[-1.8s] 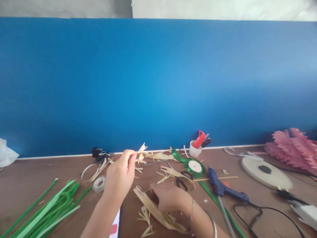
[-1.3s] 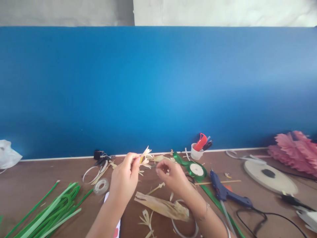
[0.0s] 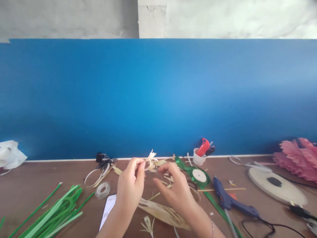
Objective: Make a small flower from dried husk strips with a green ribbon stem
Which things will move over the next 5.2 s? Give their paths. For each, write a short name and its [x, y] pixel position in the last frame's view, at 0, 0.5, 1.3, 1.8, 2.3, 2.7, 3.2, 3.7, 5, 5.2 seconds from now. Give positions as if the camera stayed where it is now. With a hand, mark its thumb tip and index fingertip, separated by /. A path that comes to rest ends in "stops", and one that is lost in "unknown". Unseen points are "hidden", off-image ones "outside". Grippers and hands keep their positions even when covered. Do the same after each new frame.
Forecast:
pale husk flower on a thin stem: [151, 156] [145, 153] [157, 159] [145, 153] [147, 154] [159, 161] [164, 165] [164, 167] [165, 168] [158, 176]
left hand: [143, 164]/[145, 166] [138, 161]/[141, 164] [146, 169]/[149, 169] [136, 164]/[139, 163] [139, 164]/[142, 163] [149, 171]/[153, 170] [154, 174]/[157, 175] [158, 177]/[158, 177] [158, 178]/[158, 182] [153, 175]/[151, 181]
right hand: [159, 179]/[159, 174] [167, 168]/[166, 172] [164, 176]/[161, 179] [170, 170]/[169, 175] [169, 168]/[167, 171] [173, 168]/[169, 173] [172, 170]/[170, 176] [171, 171]/[170, 178] [172, 187]/[175, 185] [196, 180]/[190, 174]

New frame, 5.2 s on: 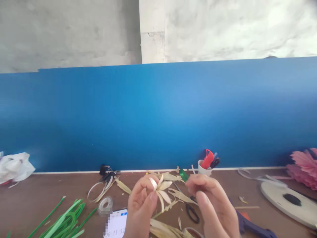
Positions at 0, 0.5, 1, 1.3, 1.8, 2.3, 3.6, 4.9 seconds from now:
pale husk flower on a thin stem: [160, 189] [168, 199] [166, 197] [153, 176] [153, 168] [151, 183] [158, 192] [161, 200]
left hand: [156, 188]/[154, 194] [162, 195]/[160, 202] [159, 193]/[160, 200] [154, 185]/[157, 185] [153, 181]/[155, 178] [152, 188]/[154, 190] [158, 200]/[159, 197] [159, 204]/[164, 207]
right hand: [197, 193]/[192, 187] [180, 203]/[177, 211] unknown

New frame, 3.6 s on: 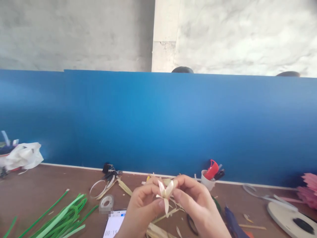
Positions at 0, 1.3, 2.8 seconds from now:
pale husk flower on a thin stem: [166, 194] [169, 201] [171, 205]
left hand: [167, 200]/[167, 199] [167, 205]/[172, 208] [165, 204]/[171, 210]
right hand: [171, 187]/[172, 196] [174, 205]/[174, 215] [170, 200]/[177, 215]

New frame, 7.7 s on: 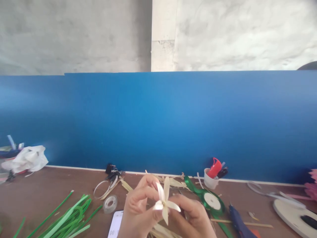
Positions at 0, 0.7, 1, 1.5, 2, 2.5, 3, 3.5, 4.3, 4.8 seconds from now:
pale husk flower on a thin stem: [165, 201] [163, 204] [164, 211] [165, 218] [167, 220] [169, 180] [152, 170] [171, 158] [155, 158] [147, 162]
large dried corn husk: [162, 233] [162, 233] [162, 233] [162, 233] [162, 233] [162, 233] [162, 233] [162, 233] [162, 233] outside
left hand: [169, 208]/[165, 210] [172, 212]/[170, 204] [174, 220]/[178, 219] [180, 227]/[180, 225] [172, 216]/[176, 233] [173, 204]/[170, 191] [160, 184]/[162, 190] [159, 179]/[161, 184] [163, 165]/[165, 165] [153, 175]/[152, 182]
right hand: [164, 205]/[162, 213] [168, 205]/[166, 215] [169, 206]/[165, 216] [168, 208]/[163, 220] [168, 208]/[165, 220] [169, 198]/[166, 202] [161, 200]/[159, 205] [166, 192]/[165, 196] [180, 181]/[176, 181] outside/[172, 234]

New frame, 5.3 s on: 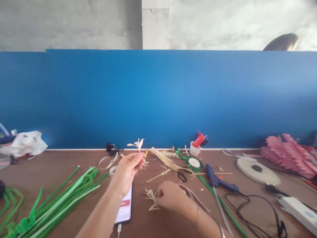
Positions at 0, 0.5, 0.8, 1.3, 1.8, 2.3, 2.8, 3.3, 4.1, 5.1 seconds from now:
pale husk flower on a thin stem: [138, 145] [138, 139] [153, 139] [155, 143] [154, 142] [155, 144] [153, 143] [146, 139] [156, 148] [178, 164]
cream husk flower with narrow petals: [151, 196] [160, 167] [171, 145] [163, 152] [166, 154] [169, 148] [164, 156] [157, 168] hidden [155, 182]
length of green ribbon: [210, 190] [210, 190] [210, 190] [210, 190] [210, 190] [210, 190] [210, 190] [210, 190] [210, 190] [264, 208]
left hand: [144, 154]/[145, 156] [140, 148]/[143, 151] [155, 149]/[156, 149] [159, 154]/[157, 150] [158, 154]/[157, 155] [158, 154]/[156, 155] [156, 155]/[154, 156] [147, 149]/[146, 150] [171, 161]/[171, 164] [195, 178]/[196, 190]
right hand: [160, 193]/[161, 197] [162, 173]/[165, 177] [165, 150]/[167, 156] [159, 156]/[159, 158] [160, 157]/[158, 161] [162, 154]/[160, 160] [161, 158]/[156, 166] [158, 173]/[159, 175] [226, 200]/[229, 210] [221, 189]/[217, 199]

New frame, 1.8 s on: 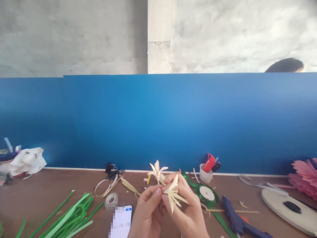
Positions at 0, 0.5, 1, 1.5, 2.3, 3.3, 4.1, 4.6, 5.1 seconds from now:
pale husk flower on a thin stem: [158, 171] [159, 173] [157, 172] [148, 164] [160, 176] [188, 201] [153, 157] [154, 173] [150, 211]
cream husk flower with narrow petals: [173, 192] [176, 184] [171, 194] [161, 201] hidden [159, 223] stops
length of green ribbon: [222, 223] [222, 223] [222, 223] [222, 223] [222, 223] hidden outside outside [193, 198]
left hand: [163, 190]/[162, 188] [162, 188]/[161, 188] [160, 190]/[158, 189] [150, 177]/[149, 178] [179, 197]/[179, 200] [213, 227]/outside [166, 167]/[168, 170] [164, 186]/[170, 197] [161, 220]/outside
right hand: [165, 193]/[164, 198] [167, 187]/[166, 196] [166, 193]/[161, 205] [163, 209]/[164, 211] outside outside [195, 223]/[188, 215] [176, 214]/[173, 208] [206, 141]/[204, 140]

